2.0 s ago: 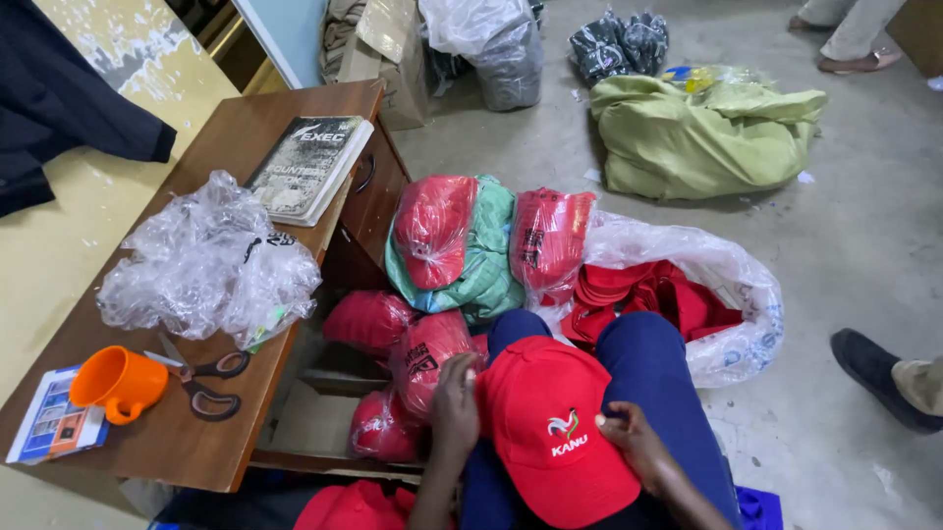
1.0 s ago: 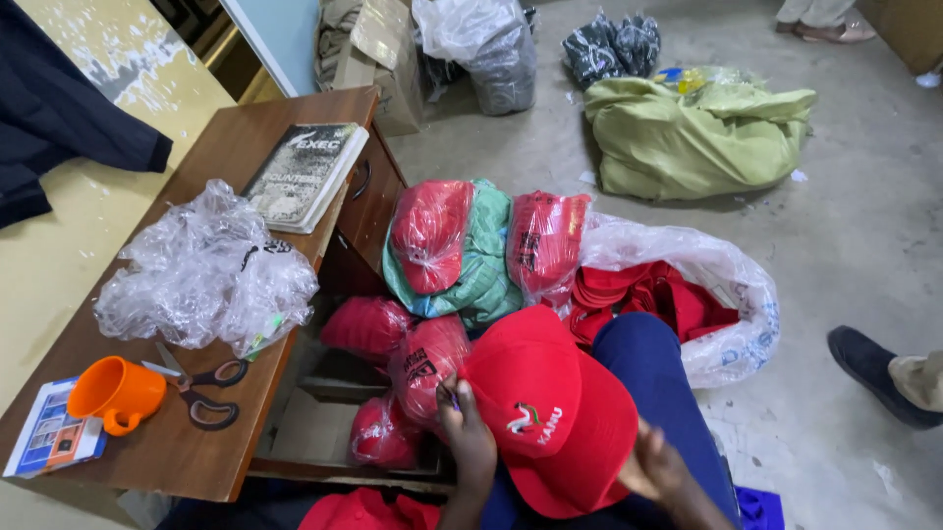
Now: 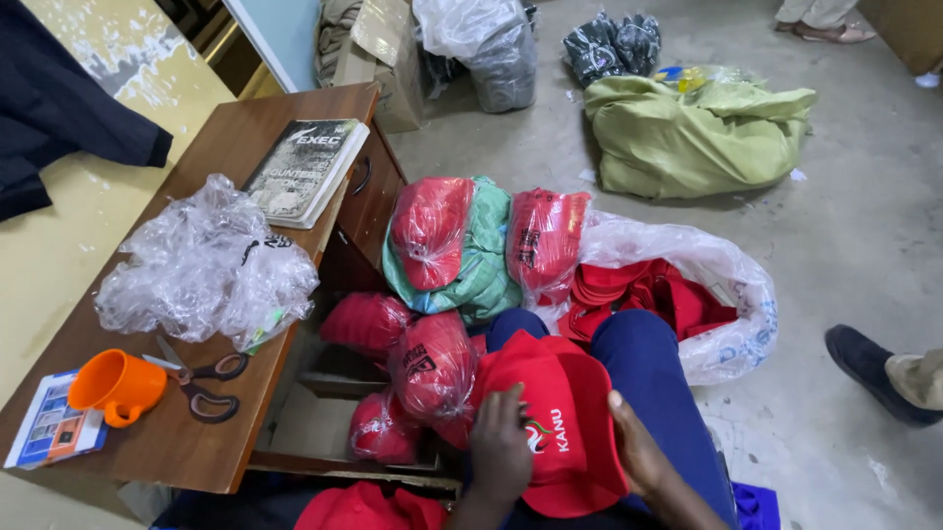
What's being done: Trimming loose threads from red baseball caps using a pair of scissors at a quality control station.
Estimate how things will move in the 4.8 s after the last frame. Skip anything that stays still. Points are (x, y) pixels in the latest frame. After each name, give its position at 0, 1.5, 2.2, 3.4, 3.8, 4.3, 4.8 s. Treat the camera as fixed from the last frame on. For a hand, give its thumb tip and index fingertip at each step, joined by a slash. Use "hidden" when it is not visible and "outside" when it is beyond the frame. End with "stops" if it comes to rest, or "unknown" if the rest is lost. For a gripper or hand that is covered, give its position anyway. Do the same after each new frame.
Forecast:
small purple thread snips: (522, 418) (525, 429) (529, 429) (530, 438) (539, 438) (538, 437) (534, 431)
left hand: (510, 425)/(520, 383) (539, 440)/(544, 415) (538, 438)/(545, 412) (542, 441)/(544, 414) (545, 446)/(551, 421) stops
right hand: (609, 393)/(567, 386) (586, 411)/(575, 423) (583, 413)/(557, 410) (590, 406)/(551, 398) (593, 403)/(563, 411) (591, 402)/(574, 420) (589, 402)/(564, 415)

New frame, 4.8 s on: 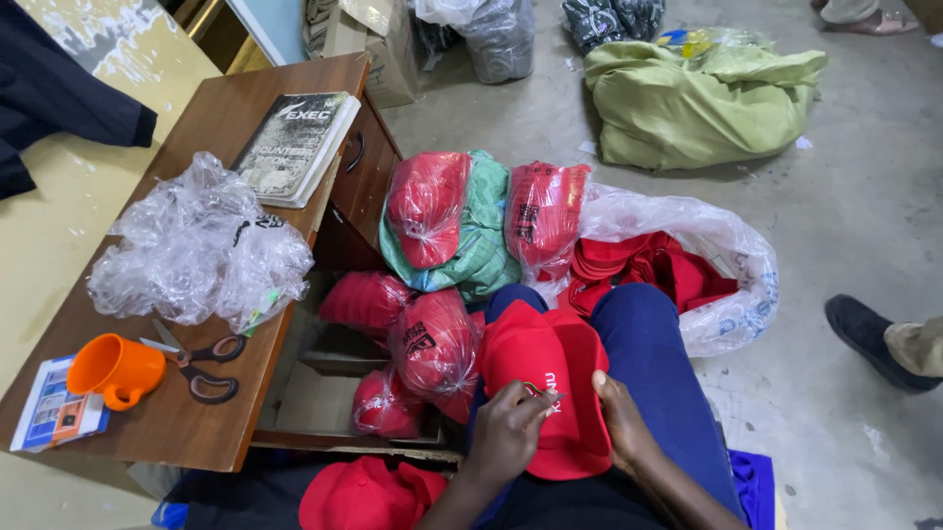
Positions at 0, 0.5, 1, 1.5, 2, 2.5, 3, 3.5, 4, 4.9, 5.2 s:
right hand: (591, 372)/(566, 385) (594, 370)/(570, 382) (593, 370)/(562, 375) (592, 373)/(596, 398) (594, 368)/(557, 369) (593, 368)/(556, 363) (592, 375)/(591, 398) (588, 401)/(562, 376) (585, 389)/(561, 373) stops

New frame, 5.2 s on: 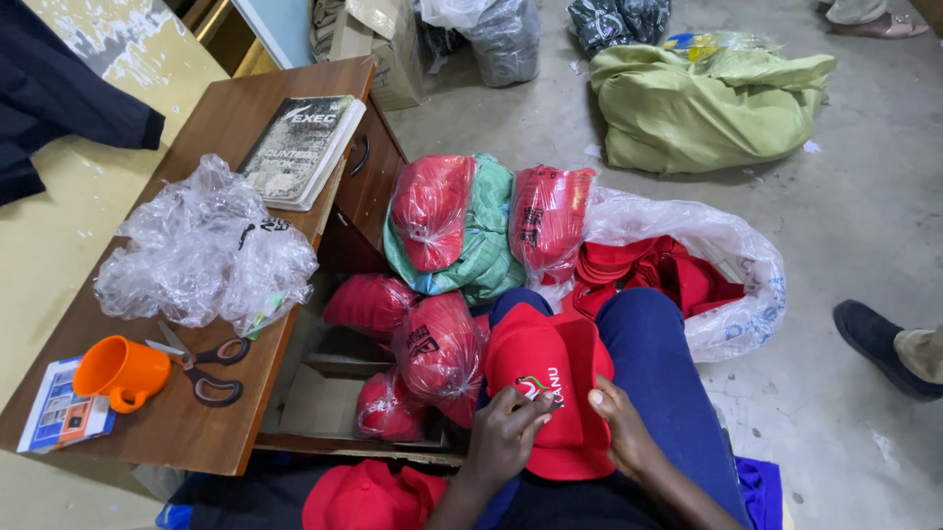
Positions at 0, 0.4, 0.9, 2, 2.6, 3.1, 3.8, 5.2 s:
small purple thread snips: (539, 402) (536, 398) (538, 404) (531, 404) (527, 403) (526, 401) (494, 412) (496, 403)
left hand: (545, 414)/(553, 395) (539, 410)/(552, 390) (546, 416)/(555, 402) (533, 409)/(540, 389) (528, 407)/(535, 389) (530, 407)/(537, 394) (508, 410)/(511, 384) (506, 408)/(512, 390)
right hand: (587, 394)/(563, 374) (583, 395)/(556, 373) (585, 392)/(559, 371) (585, 398)/(562, 369) (586, 404)/(570, 369) (603, 407)/(546, 382) (581, 409)/(538, 381) (588, 418)/(538, 379)

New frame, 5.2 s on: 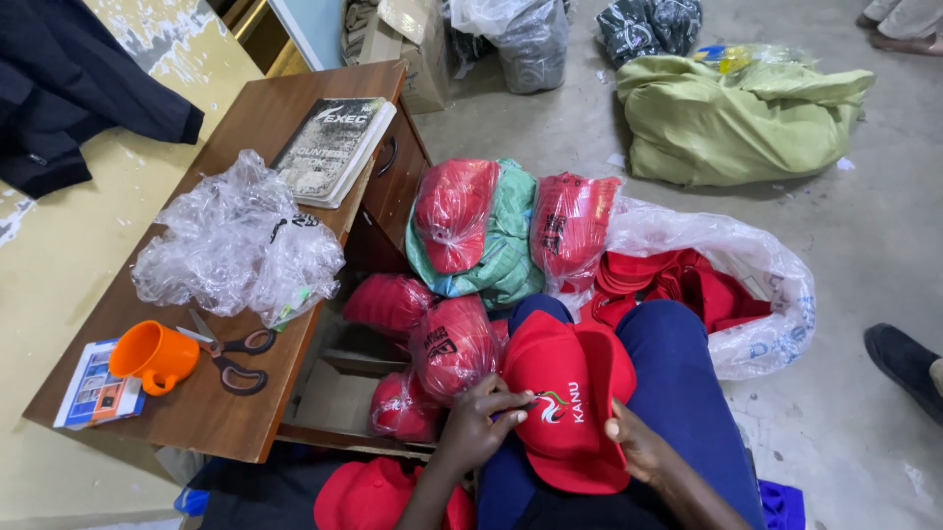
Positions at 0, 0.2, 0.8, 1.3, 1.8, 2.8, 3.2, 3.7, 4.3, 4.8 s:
red KANU baseball cap: (387, 496) (387, 496) (387, 496) (387, 496) (387, 496) (387, 496) (387, 496) (387, 496) (410, 514) (415, 506)
small purple thread snips: (514, 406) (514, 406) (514, 403) (508, 384) (522, 378) hidden hidden (526, 366) (456, 478) (429, 427)
left hand: (524, 412)/(531, 395) (523, 409)/(530, 387) (526, 401)/(532, 385) (525, 379)/(520, 343) (530, 367)/(531, 335) (475, 370)/(483, 370) (548, 360)/(558, 342) (539, 349)/(545, 359) (455, 510)/(451, 493) (434, 441)/(429, 450)
right hand: (609, 426)/(557, 385) (611, 424)/(554, 385) (606, 420)/(557, 385) (612, 411)/(563, 384) (623, 401)/(575, 386) (597, 434)/(617, 432) (594, 452)/(621, 447) (608, 441)/(630, 410) (601, 428)/(606, 415) (599, 431)/(615, 427)

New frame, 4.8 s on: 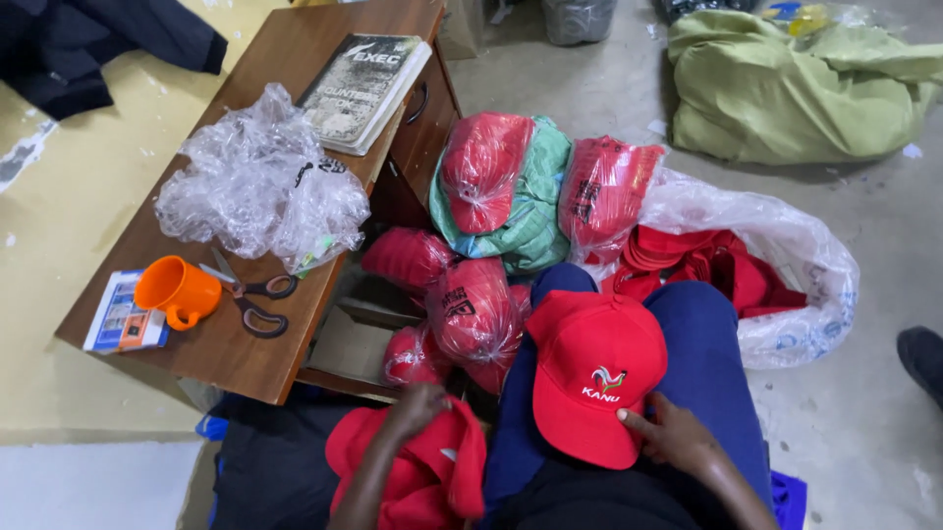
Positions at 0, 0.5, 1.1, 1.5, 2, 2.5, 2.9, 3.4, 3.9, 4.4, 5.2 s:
red KANU baseball cap: (597, 378) (596, 447) (596, 447) (596, 447) (596, 447) (596, 378) (597, 376) (632, 362) (585, 355) (602, 351) (590, 368)
red KANU baseball cap: (430, 464) (499, 376) (596, 361) (624, 348) (550, 347) (461, 428) (449, 448) stops
small purple thread snips: (447, 388) (419, 316) (488, 360) (495, 360) (516, 391) (545, 408) (566, 421) (592, 436) (636, 457) (645, 470) (565, 372)
left hand: (448, 401)/(443, 408) (439, 312)/(440, 325) (504, 336)/(510, 330) (526, 350)/(515, 323) (557, 399)/(543, 353) (423, 421)/(440, 400) (482, 375)/(478, 380) (598, 432)/(604, 395) (646, 443)/(635, 400) (663, 460)/(649, 409) (568, 385)/(570, 344)
right hand: (620, 412)/(635, 410) (623, 407)/(611, 409) (639, 396)/(626, 368) (658, 387)/(653, 357) (591, 428)/(592, 407) (598, 430)/(597, 415) (587, 471)/(578, 432) (657, 412)/(679, 404) (649, 396)/(618, 362) (704, 399)/(638, 371) (630, 379)/(602, 349)

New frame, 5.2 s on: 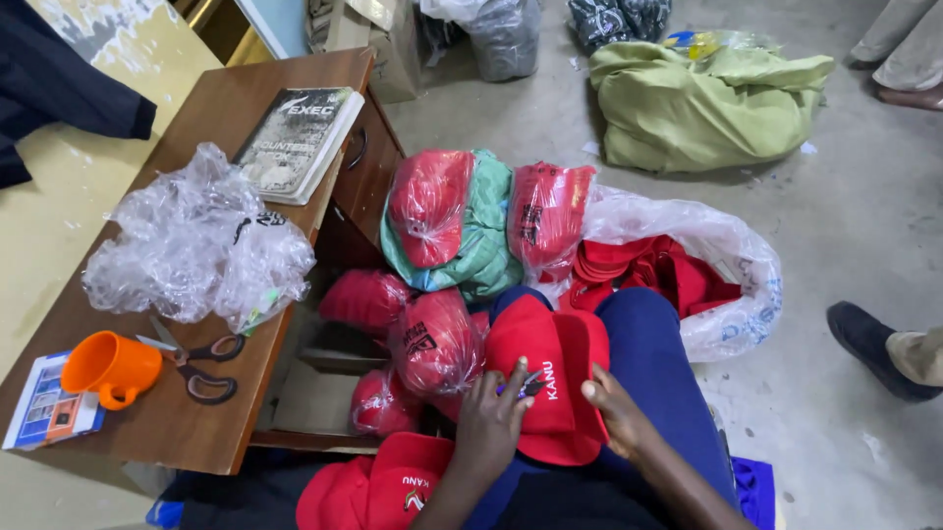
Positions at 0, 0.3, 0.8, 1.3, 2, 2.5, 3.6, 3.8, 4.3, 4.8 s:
left hand: (530, 400)/(525, 359) (531, 397)/(530, 367) (542, 398)/(542, 369) stops
right hand: (584, 384)/(557, 359) (581, 391)/(554, 371) (575, 395)/(553, 374) (575, 398)/(553, 370) (583, 383)/(553, 362) (579, 384)/(555, 366) (587, 383)/(565, 358) (591, 383)/(579, 360) (586, 383)/(560, 362) (579, 383)/(553, 361)

